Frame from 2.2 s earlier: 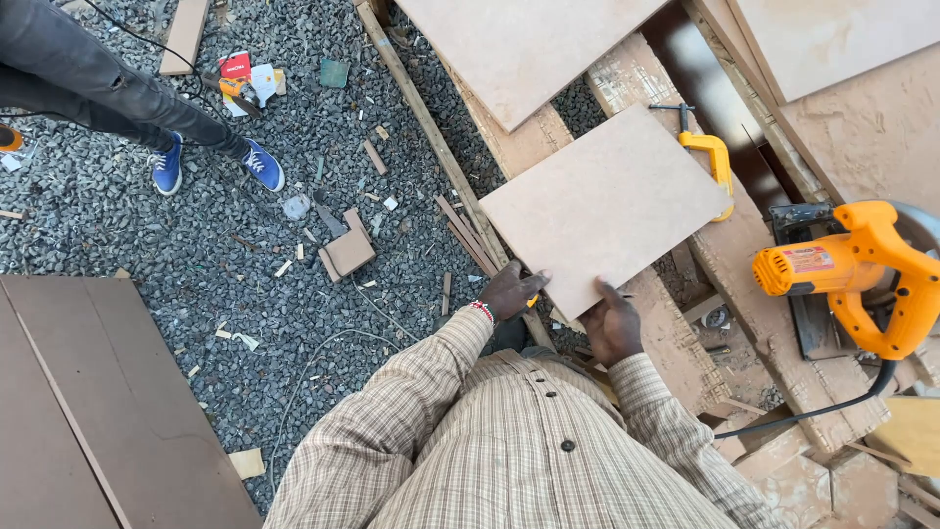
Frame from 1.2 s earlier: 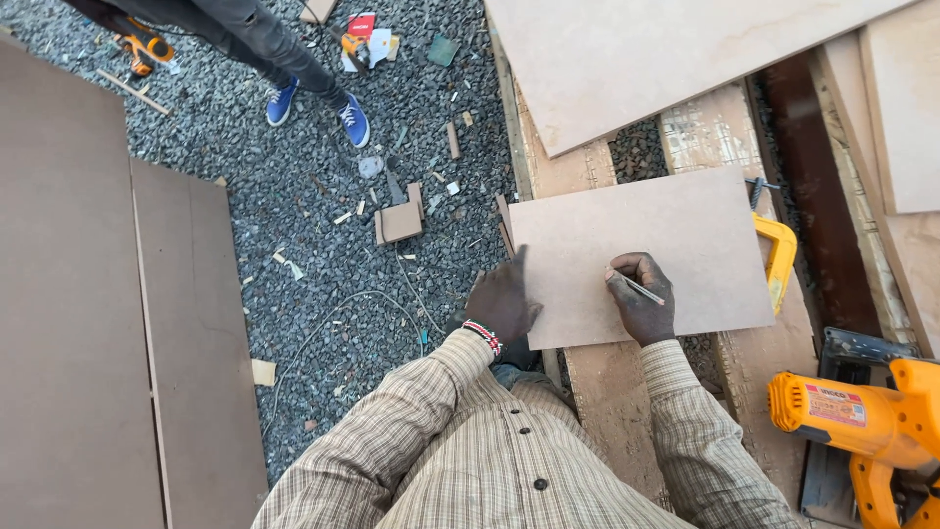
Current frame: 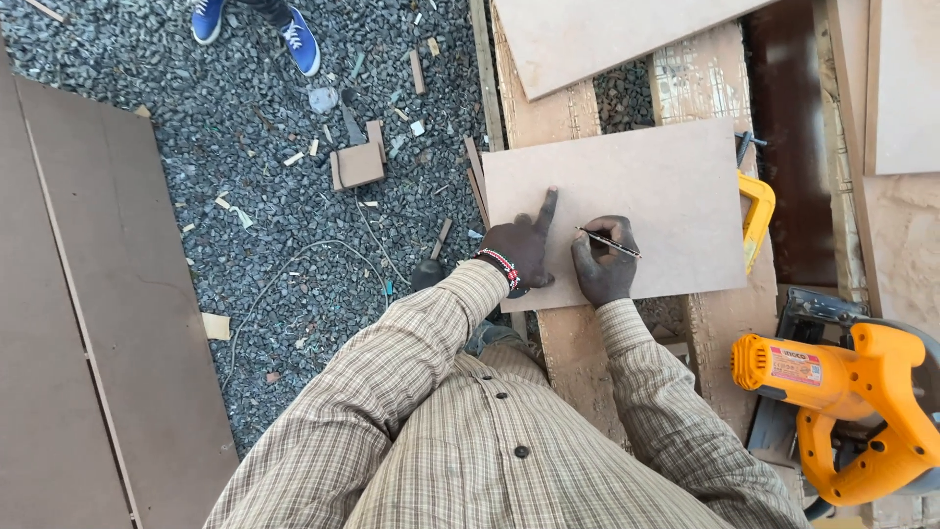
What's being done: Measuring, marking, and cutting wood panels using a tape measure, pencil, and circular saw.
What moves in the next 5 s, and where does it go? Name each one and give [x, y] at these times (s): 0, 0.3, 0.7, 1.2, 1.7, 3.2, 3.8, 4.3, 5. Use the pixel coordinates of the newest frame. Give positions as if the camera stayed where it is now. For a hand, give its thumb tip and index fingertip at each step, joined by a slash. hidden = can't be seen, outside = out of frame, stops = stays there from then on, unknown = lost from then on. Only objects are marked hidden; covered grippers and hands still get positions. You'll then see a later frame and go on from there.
pencil: [608, 242] [603, 246] [601, 246] [603, 245] [602, 244] [583, 249] stops
left hand: [554, 279]/[550, 208] [557, 278]/[552, 205] [559, 278]/[554, 207] [557, 280]/[553, 212] [552, 273]/[550, 211] [553, 282]/[559, 198] [550, 291]/[550, 213] [564, 296]/[558, 194] [562, 296]/[556, 212]
right hand: [579, 231]/[588, 228] [578, 227]/[585, 226] [577, 228]/[583, 227] [582, 227]/[591, 226] [584, 225]/[591, 222] [575, 223]/[583, 213] stops

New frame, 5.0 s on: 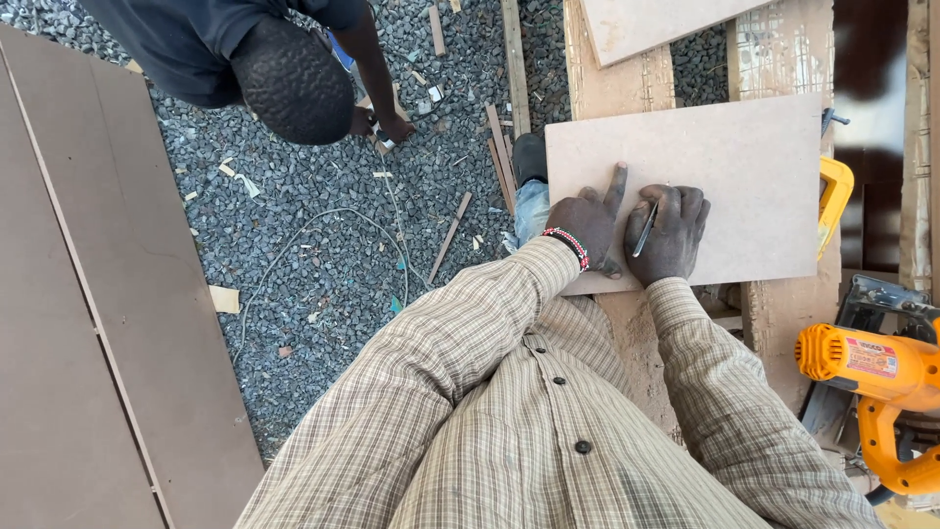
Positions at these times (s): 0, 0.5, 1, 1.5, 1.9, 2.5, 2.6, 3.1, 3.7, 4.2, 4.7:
pencil: [645, 229] [645, 229] [652, 227] [652, 228] [659, 221] [689, 230] [694, 239] [709, 240] stops
left hand: [621, 279]/[619, 190] [618, 270]/[615, 195] [626, 274]/[624, 177] [624, 267]/[623, 166] [631, 263]/[629, 164] [624, 260]/[621, 151] [622, 262]/[622, 153] [616, 263]/[617, 156] [615, 262]/[617, 153] [615, 260]/[619, 152] [623, 256]/[622, 145]
right hand: [645, 205]/[648, 195] [645, 202]/[648, 194] [646, 203]/[651, 195] [647, 203]/[650, 196] [651, 190]/[656, 182] [663, 210]/[667, 209] [666, 225]/[668, 219] [676, 229]/[679, 230] [684, 230]/[686, 228] [691, 229]/[688, 225] [693, 230]/[691, 224]

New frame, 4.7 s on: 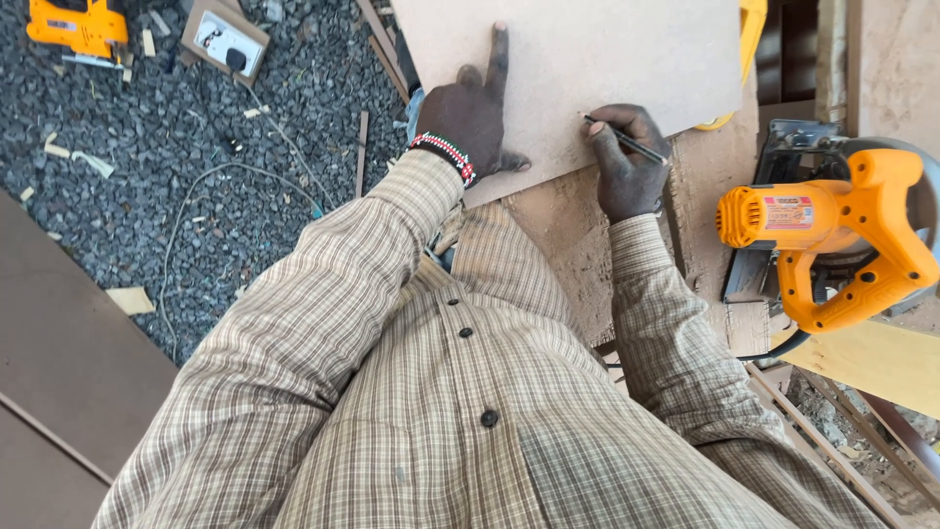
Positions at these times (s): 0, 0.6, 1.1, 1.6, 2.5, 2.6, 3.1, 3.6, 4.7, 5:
small rectangular wood panel: [573, 66] [574, 65] [576, 70] [578, 68] [662, 141] [676, 181] [829, 332] [821, 293] [696, 29] [678, 5]
pencil: [623, 138] [625, 139] [623, 139] [615, 145] [597, 312] [551, 314] [629, 285] [626, 298] [621, 83] [612, 82]
left hand: [532, 168]/[499, 26] [532, 167]/[502, 25] [532, 169]/[502, 31] [534, 167]/[503, 24] [604, 245]/[609, 126] [645, 298]/[679, 195] [623, 412]/[685, 365] [619, 397]/[682, 339] [536, 175]/[516, 40] [532, 165]/[511, 37]
right hand: [598, 124]/[596, 116] [600, 122]/[597, 116] [599, 123]/[596, 116] [587, 128]/[587, 120] [588, 296]/[599, 295] [556, 294]/[574, 285] [644, 280]/[636, 273] [644, 290]/[640, 284] [600, 79]/[607, 59] [587, 64]/[594, 48]

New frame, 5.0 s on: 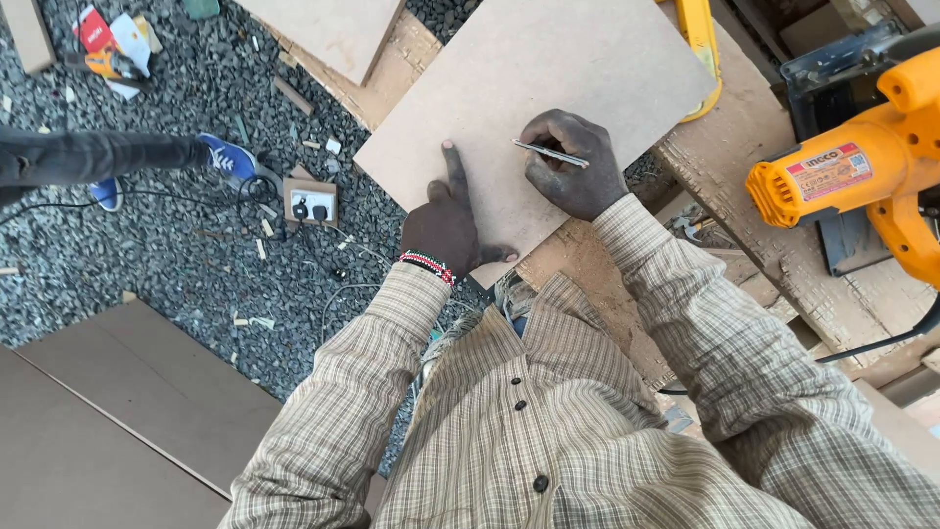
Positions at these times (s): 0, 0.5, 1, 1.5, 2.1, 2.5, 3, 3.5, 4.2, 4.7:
small rectangular wood panel: [536, 110] [532, 109] [531, 105] [532, 101] [532, 97] [630, 48] outside outside stops
large long wood panel: [331, 26] [331, 26] [331, 26] [331, 26] [331, 26] [331, 26] [331, 26] [331, 26] [331, 26] outside
orange and black tape measure: hidden hidden hidden hidden [439, 245] [310, 186] [290, 216] outside [272, 129] [355, 43]
pencil: [552, 154] [551, 152] [557, 141] [560, 136] hidden hidden hidden hidden outside outside
left hand: [514, 251]/[454, 160] [511, 253]/[451, 155] [510, 255]/[456, 163] [516, 255]/[447, 140] [471, 202]/[430, 124] [330, 144]/[356, 135] [312, 190]/[299, 195] outside [301, 99]/[317, 127] outside/[378, 5]
right hand: [522, 152]/[522, 137] [516, 148]/[519, 141] [526, 139]/[526, 134] [535, 137]/[536, 136] [651, 147]/[675, 156] outside/[755, 0] outside outside outside outside

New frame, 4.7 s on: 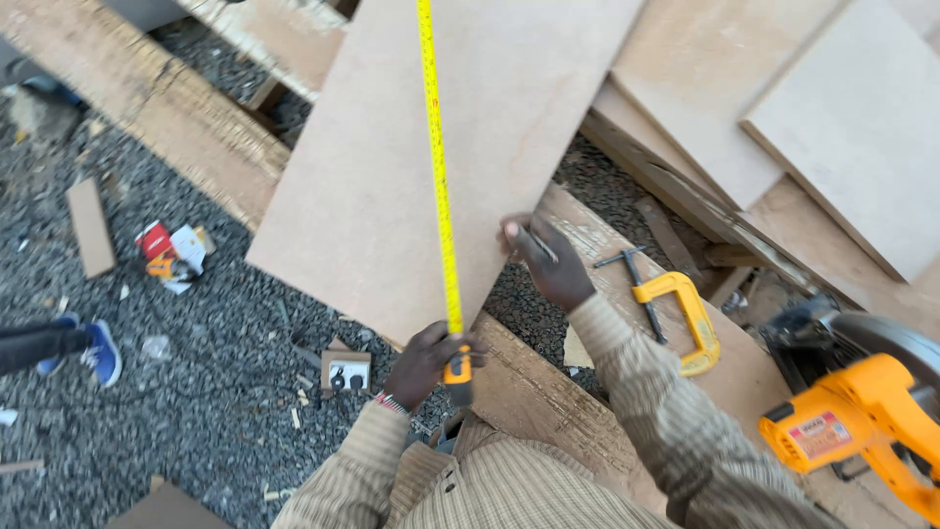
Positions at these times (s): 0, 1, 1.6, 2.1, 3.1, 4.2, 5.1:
large long wood panel: [441, 147] [459, 175] [437, 213] [410, 207] [410, 207] [427, 211] [405, 233]
orange and black tape measure: [458, 375] [635, 406] [626, 404] [611, 399] [467, 311] [398, 398] [404, 466]
pencil: [542, 245] hidden [656, 401] [627, 344] [569, 232] hidden hidden
left hand: [461, 333]/[470, 341] [403, 317]/[410, 322] [398, 313]/[402, 326] [448, 340]/[456, 348] [483, 280]/[488, 287] [416, 369]/[424, 376] [409, 445]/[407, 445]
right hand: [512, 223]/[502, 233] [625, 431]/[611, 390] [623, 427]/[605, 387] [598, 420]/[591, 375] [549, 220]/[549, 218] [456, 360]/[461, 370] [587, 146]/[592, 128]

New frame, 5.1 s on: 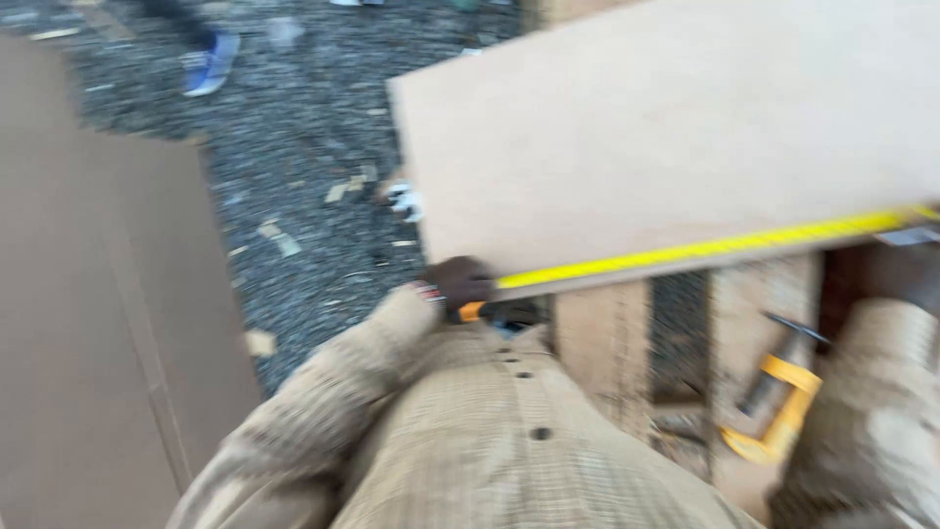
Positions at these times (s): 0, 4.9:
large long wood panel: [676, 140] [639, 196]
orange and black tape measure: [470, 310] [372, 285]
left hand: [486, 299]/[488, 298] [402, 260]/[402, 274]

